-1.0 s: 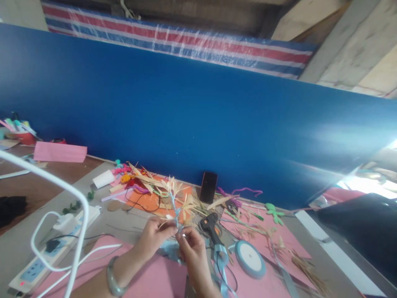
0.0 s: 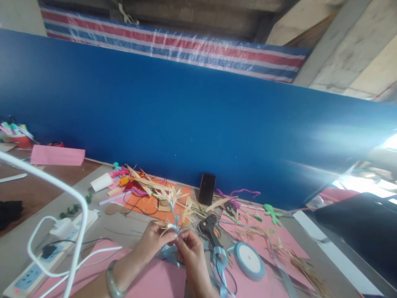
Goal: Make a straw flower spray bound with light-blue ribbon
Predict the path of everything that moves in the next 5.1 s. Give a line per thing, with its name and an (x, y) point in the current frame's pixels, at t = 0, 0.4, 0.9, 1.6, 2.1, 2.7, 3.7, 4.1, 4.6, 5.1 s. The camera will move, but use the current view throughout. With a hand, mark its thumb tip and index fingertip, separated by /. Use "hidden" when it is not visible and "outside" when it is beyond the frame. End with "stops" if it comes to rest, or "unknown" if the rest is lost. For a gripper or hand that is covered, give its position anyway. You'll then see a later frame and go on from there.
left hand: (177, 233)/(171, 243) (179, 232)/(172, 243) (180, 230)/(174, 240) (177, 225)/(170, 237) (177, 233)/(176, 235) (175, 228)/(172, 228) (179, 230)/(175, 239) (181, 232)/(175, 240) (179, 231)/(173, 241) (178, 230)/(176, 236)

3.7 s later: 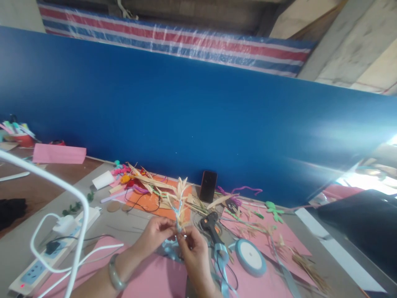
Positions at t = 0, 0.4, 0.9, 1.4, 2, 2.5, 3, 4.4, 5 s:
straw flower spray with blue-wrapped stem: (179, 210) (180, 210) (176, 211) (173, 210) (176, 209) (175, 211) (174, 211) (169, 210) (168, 211)

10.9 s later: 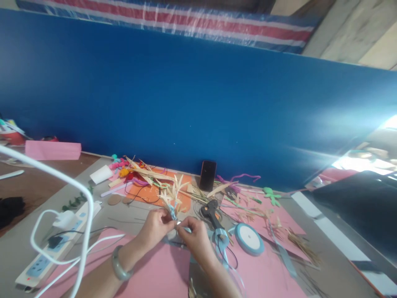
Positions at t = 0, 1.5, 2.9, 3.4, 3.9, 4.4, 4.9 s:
straw flower spray with blue-wrapped stem: (172, 204) (169, 202) (173, 200) (171, 201) (172, 202) (179, 199) (175, 197)
light-blue ribbon strip: (177, 235) (182, 226) (176, 232) (177, 228) (177, 231) (179, 236) (179, 241)
left hand: (175, 221)/(172, 225) (182, 221)/(178, 226) (179, 220)/(174, 224) (178, 217)/(172, 227) (180, 217)/(172, 228) (180, 227)/(180, 226) (181, 219)/(175, 224)

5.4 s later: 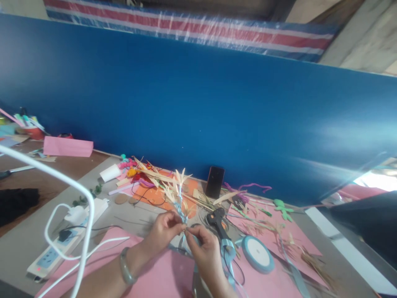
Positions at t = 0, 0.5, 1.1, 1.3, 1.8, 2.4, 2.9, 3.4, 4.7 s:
light-blue ribbon strip: (182, 241) (182, 250) (182, 253) (187, 251) (185, 235) (182, 254) stops
left hand: (187, 224)/(181, 227) (185, 237)/(186, 236) (185, 224)/(181, 232) (186, 224)/(181, 230) (187, 224)/(179, 232) (188, 232)/(183, 238) (187, 224)/(182, 227) (189, 224)/(182, 229) (185, 226)/(180, 232)

